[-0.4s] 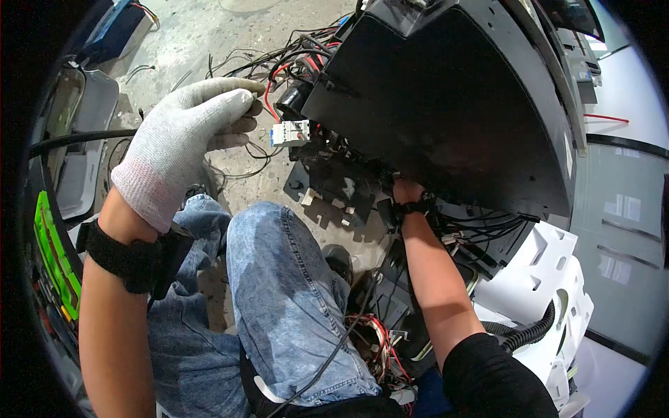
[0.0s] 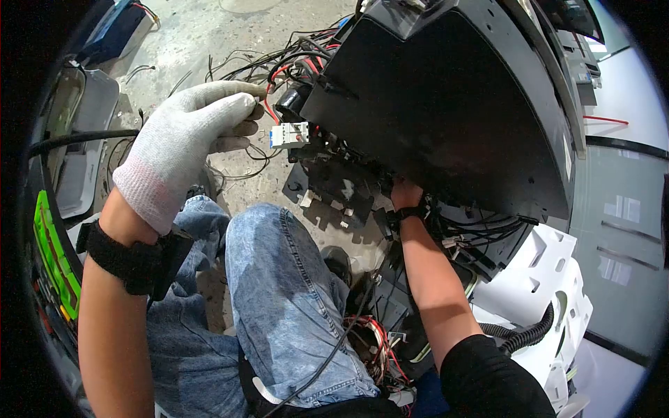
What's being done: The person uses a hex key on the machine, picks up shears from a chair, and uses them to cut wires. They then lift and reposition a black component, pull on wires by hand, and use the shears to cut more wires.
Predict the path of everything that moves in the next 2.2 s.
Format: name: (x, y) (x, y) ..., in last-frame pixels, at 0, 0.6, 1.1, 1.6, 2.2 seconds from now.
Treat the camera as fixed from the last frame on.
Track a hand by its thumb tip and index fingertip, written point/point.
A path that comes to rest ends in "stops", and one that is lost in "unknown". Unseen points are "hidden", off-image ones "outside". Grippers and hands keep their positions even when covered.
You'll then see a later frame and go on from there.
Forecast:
left hand: (247, 97)/(261, 97) (250, 100)/(263, 99) (240, 98)/(254, 96) (210, 110)/(229, 101) (114, 189)/(142, 162)
right hand: (395, 174)/(403, 166) (397, 165)/(402, 153) (397, 172)/(404, 159) (394, 174)/(399, 167) (389, 181)/(397, 171)

